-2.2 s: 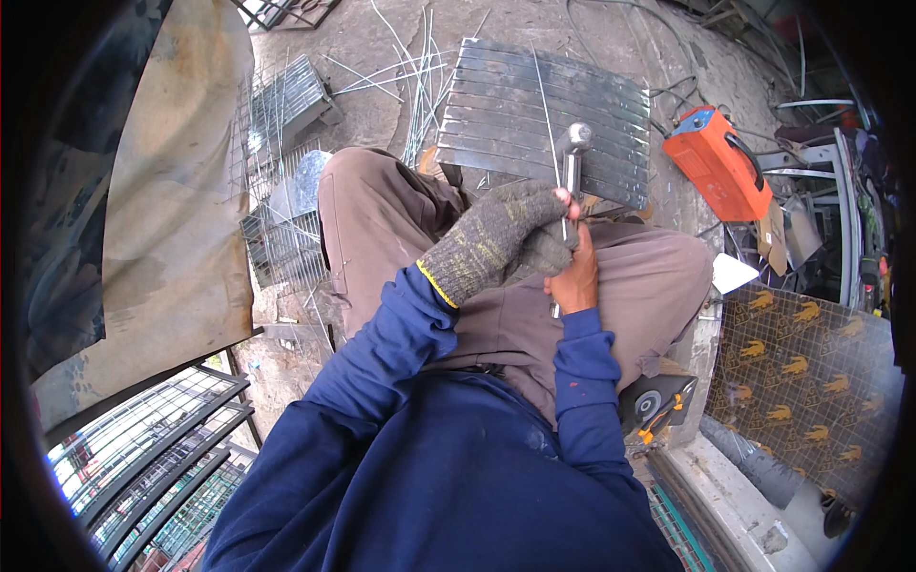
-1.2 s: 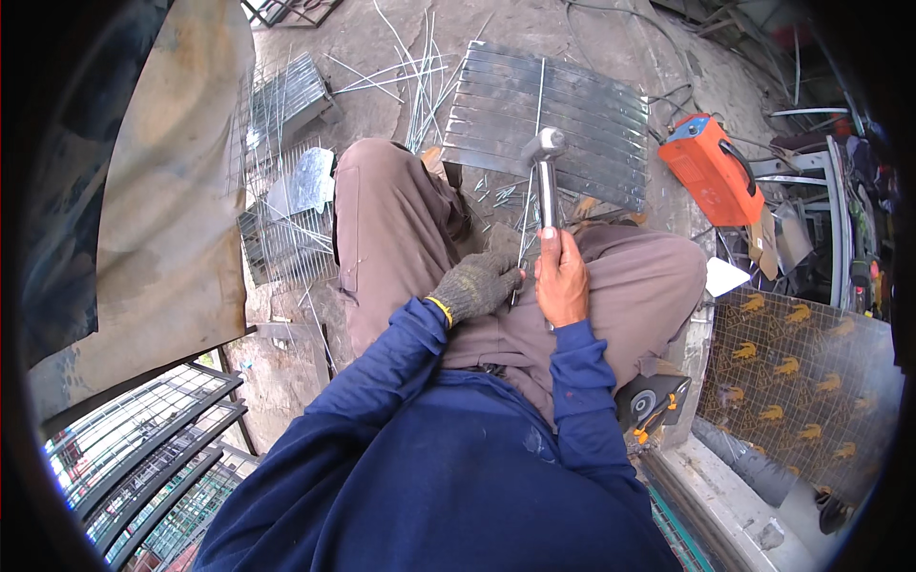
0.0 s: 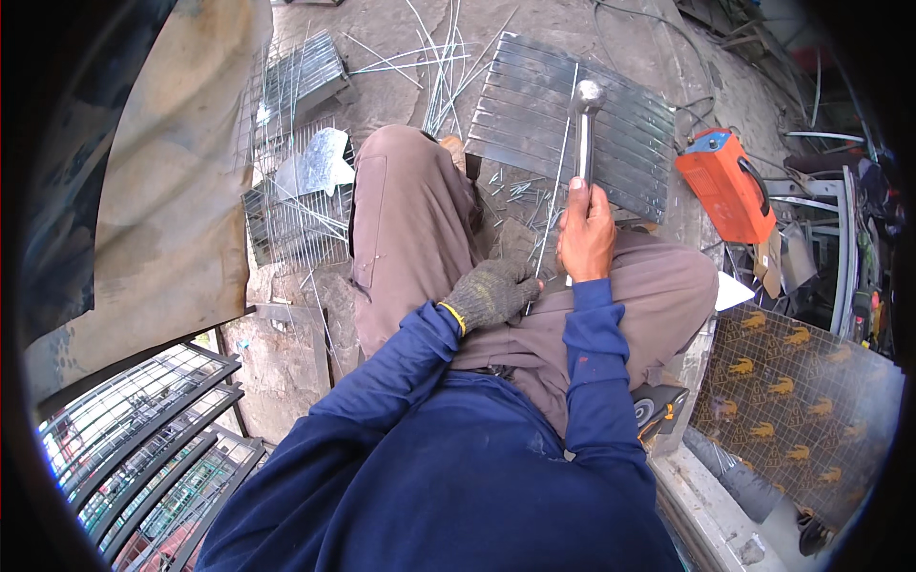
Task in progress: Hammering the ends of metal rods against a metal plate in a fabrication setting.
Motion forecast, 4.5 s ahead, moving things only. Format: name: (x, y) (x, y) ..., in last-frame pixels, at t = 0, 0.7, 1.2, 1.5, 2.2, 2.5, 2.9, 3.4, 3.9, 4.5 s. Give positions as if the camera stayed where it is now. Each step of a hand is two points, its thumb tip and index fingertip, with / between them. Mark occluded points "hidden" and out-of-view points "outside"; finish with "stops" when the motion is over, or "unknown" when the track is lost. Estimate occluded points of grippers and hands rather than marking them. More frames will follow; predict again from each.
steel hammer: (584, 146) (621, 147) (623, 135) (614, 147) (611, 114) (604, 111) (639, 156) (630, 148) (639, 150) (636, 168)
thin metal rod: (558, 179) (586, 150) (621, 132) (606, 171) (559, 182) (558, 182) (608, 146) (629, 145) (657, 155) (279, 161)
left hand: (541, 285)/(523, 289) (588, 180)/(625, 212) (628, 160)/(663, 154) (611, 239)/(633, 256) (534, 288)/(529, 299) (534, 290)/(528, 302) (588, 175)/(641, 196) (632, 165)/(682, 196) (676, 188)/(679, 237) (324, 223)/(326, 238)
right hand: (576, 181)/(570, 198) (618, 167)/(599, 184) (614, 177)/(594, 196) (606, 174)/(595, 190) (600, 154)/(589, 175) (591, 150)/(585, 172) (629, 178)/(610, 199) (622, 183)/(602, 204) (604, 186)/(618, 185) (636, 187)/(618, 203)

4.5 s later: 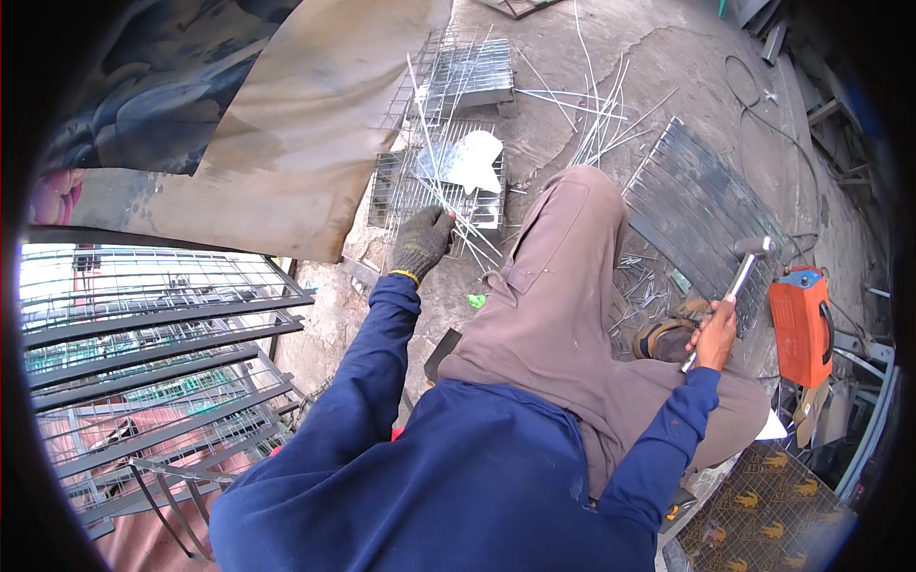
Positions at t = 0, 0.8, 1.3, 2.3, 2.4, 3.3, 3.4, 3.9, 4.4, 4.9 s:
steel hammer: (739, 280) (735, 284) (744, 290) (751, 277) (751, 274) (716, 241) (711, 243) (706, 253) stops
thin metal rod: (428, 140) (430, 165) (438, 146) (452, 82) (452, 82) hidden hidden hidden hidden hidden
thin metal rod: (548, 92) (548, 92) (548, 92) (548, 92) (542, 84) (643, 57) (670, 81) (637, 51) (655, 172) (743, 256)
left hand: (455, 216)/(450, 230) (417, 279)/(410, 283) (436, 232)/(425, 235) (570, 142)/(563, 137) (566, 141)/(559, 137) (519, 128)/(524, 127) (524, 116)/(529, 115) (535, 127)/(538, 113) (534, 222)/(532, 215) (662, 325)/(650, 327)
right hand: (733, 297)/(712, 306) (730, 301)/(708, 313) (740, 310)/(720, 326) (775, 287)/(792, 290) (777, 285)/(794, 287) (713, 274)/(728, 286) (705, 274)/(719, 287) (700, 287)/(710, 288) (701, 286)/(712, 286) (706, 287)/(714, 295)

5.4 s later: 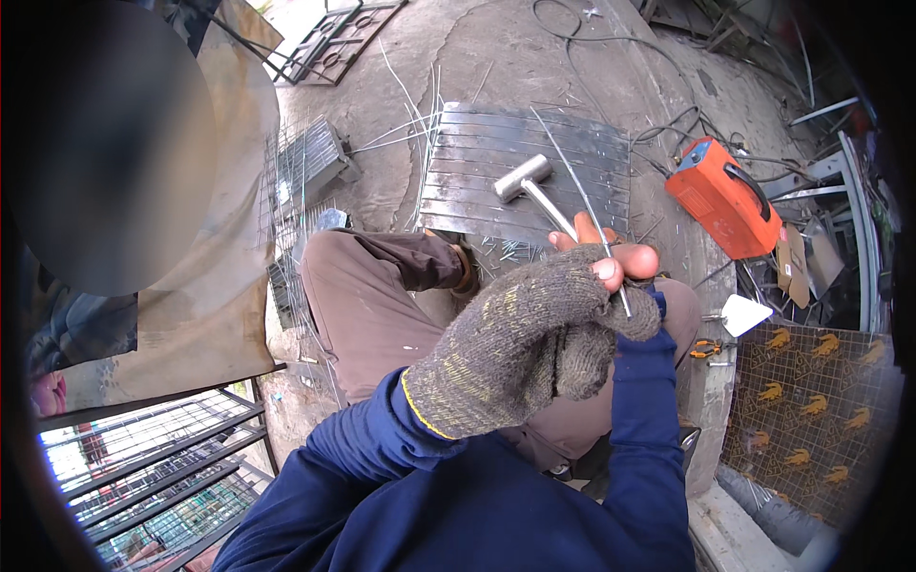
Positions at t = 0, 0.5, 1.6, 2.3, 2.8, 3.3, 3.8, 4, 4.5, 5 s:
steel hammer: (544, 203) (543, 199) (634, 174) (564, 111) (556, 134) (565, 122) (596, 146) stops
thin metal rod: (582, 197) (564, 181) (525, 195) (525, 208) (522, 221) (516, 205) (515, 200) (552, 206) (605, 206) (584, 218)
left hand: (592, 272)/(634, 274) (571, 248)/(627, 237) (503, 320)/(509, 321) (492, 339)/(496, 338) (490, 336)/(492, 338) (486, 328)/(492, 328) (479, 289)/(494, 285) (538, 271)/(562, 270) (605, 253)/(636, 262) (570, 293)/(591, 287)
right hand: (568, 250)/(577, 233) (569, 246)/(573, 233) (643, 215)/(651, 223) (579, 145)/(572, 166) (567, 157)/(568, 180) (568, 159)/(564, 181) (590, 171)/(587, 195) stops

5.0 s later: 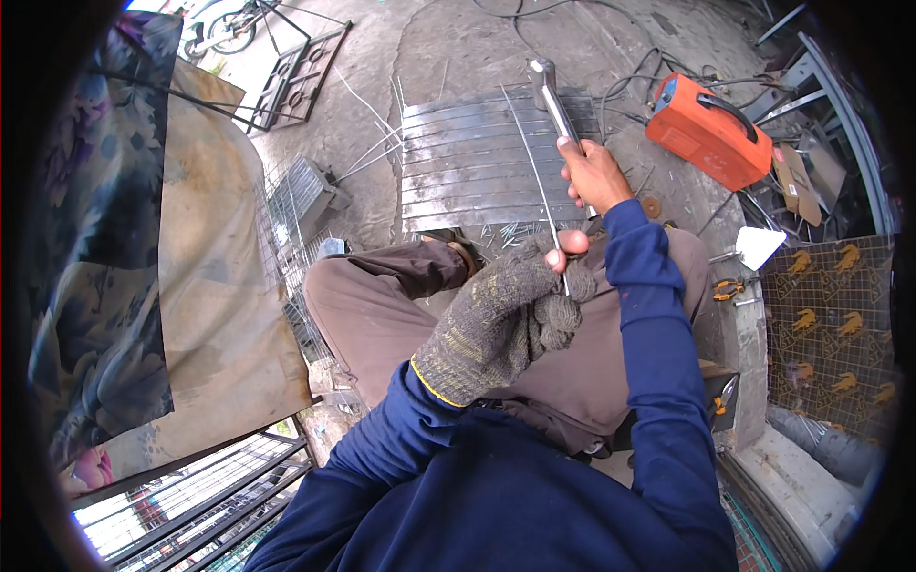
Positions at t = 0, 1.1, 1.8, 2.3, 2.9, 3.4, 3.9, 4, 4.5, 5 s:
steel hammer: (557, 112) (555, 111) (554, 112) (548, 111) (525, 133) (569, 132) (568, 168) (570, 184) (570, 194) (542, 176)
thin metal rod: (538, 180) (532, 153) (526, 174) (518, 161) (508, 188) (507, 162) (508, 181) (512, 183) (534, 192) (536, 195)
left hand: (544, 259)/(568, 248) (527, 179)/(562, 195) (543, 265)/(547, 266) (538, 274)/(528, 287) (522, 277)/(514, 286) (519, 276)/(516, 283) (515, 301)/(516, 305) (516, 307)/(516, 311) (527, 313)/(525, 317) (527, 314)/(524, 316)
right hand: (559, 137)/(563, 162) (559, 137)/(567, 162) (555, 141)/(562, 162) (564, 150)/(569, 169) (539, 173)/(551, 173) (571, 168)/(574, 188) (564, 204)/(564, 224) (561, 223)/(559, 241) (569, 242)/(562, 257) (548, 211)/(551, 236)

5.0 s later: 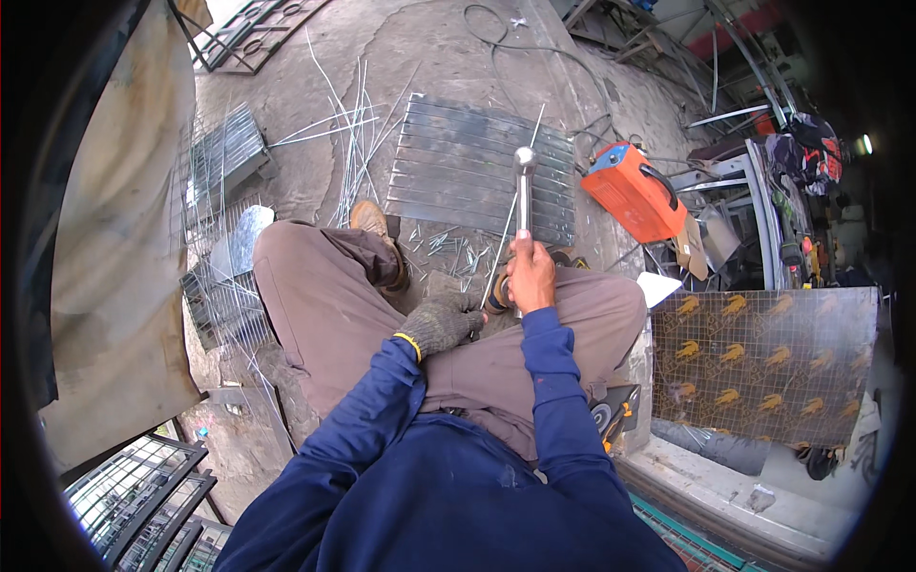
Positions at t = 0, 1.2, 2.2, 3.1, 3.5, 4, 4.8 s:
steel hammer: (524, 200) (581, 201) (561, 253) (532, 245) (539, 244) (539, 240) (540, 232)
thin metal rod: (511, 214) (517, 190) (501, 171) (488, 165) (527, 157) (577, 160) (580, 182)
left hand: (483, 320)/(474, 323) (490, 300)/(488, 287) (491, 286)/(482, 293) (477, 269)/(476, 277) (525, 224)/(544, 225) (570, 232)/(586, 264) (565, 254)/(578, 270)
right hand: (526, 231)/(512, 253) (581, 210)/(563, 228) (552, 278)/(533, 291) (521, 278)/(518, 295) (519, 276)/(519, 293) stops

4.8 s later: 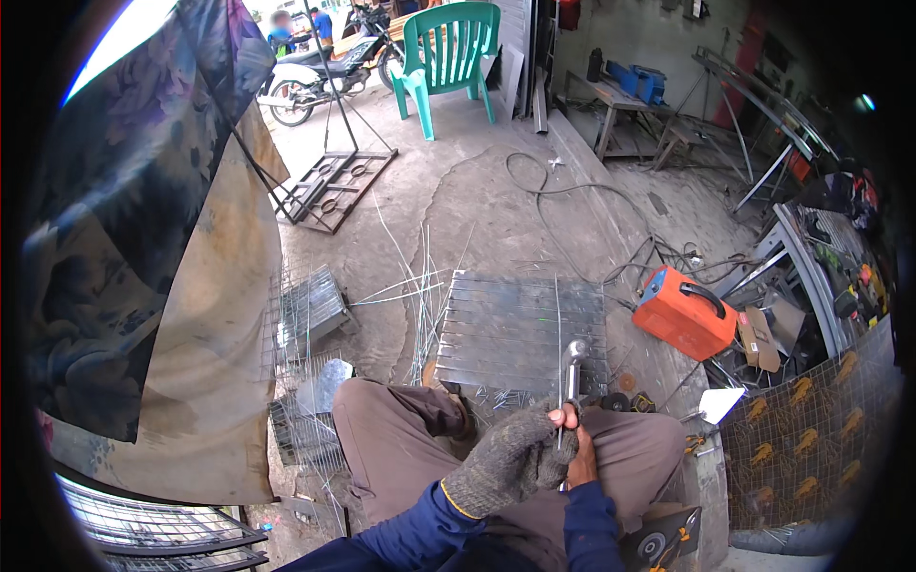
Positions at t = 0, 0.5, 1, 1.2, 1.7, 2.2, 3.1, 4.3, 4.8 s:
steel hammer: (572, 383) (575, 373) (573, 373) (570, 371) (571, 392) (568, 355) (551, 342) (580, 376) (591, 385)
thin metal rod: (560, 350) (555, 353) (546, 349) (542, 347) (521, 352) (530, 352) (530, 357) (519, 351) (524, 348)
left hand: (547, 414)/(565, 424) (560, 394)/(577, 411) (547, 376)/(564, 413) (551, 384)/(564, 418) (518, 445)/(525, 444) (518, 446)/(522, 448) (524, 454)/(516, 459) (516, 446)/(515, 445) (527, 434)/(530, 435)
right hand: (558, 423)/(557, 433) (557, 420)/(559, 434) (555, 421)/(556, 434) (557, 420)/(556, 432) (554, 419)/(556, 433) (565, 392)/(550, 406) (545, 379)/(541, 398) (581, 398)/(559, 414) (589, 407)/(567, 422)

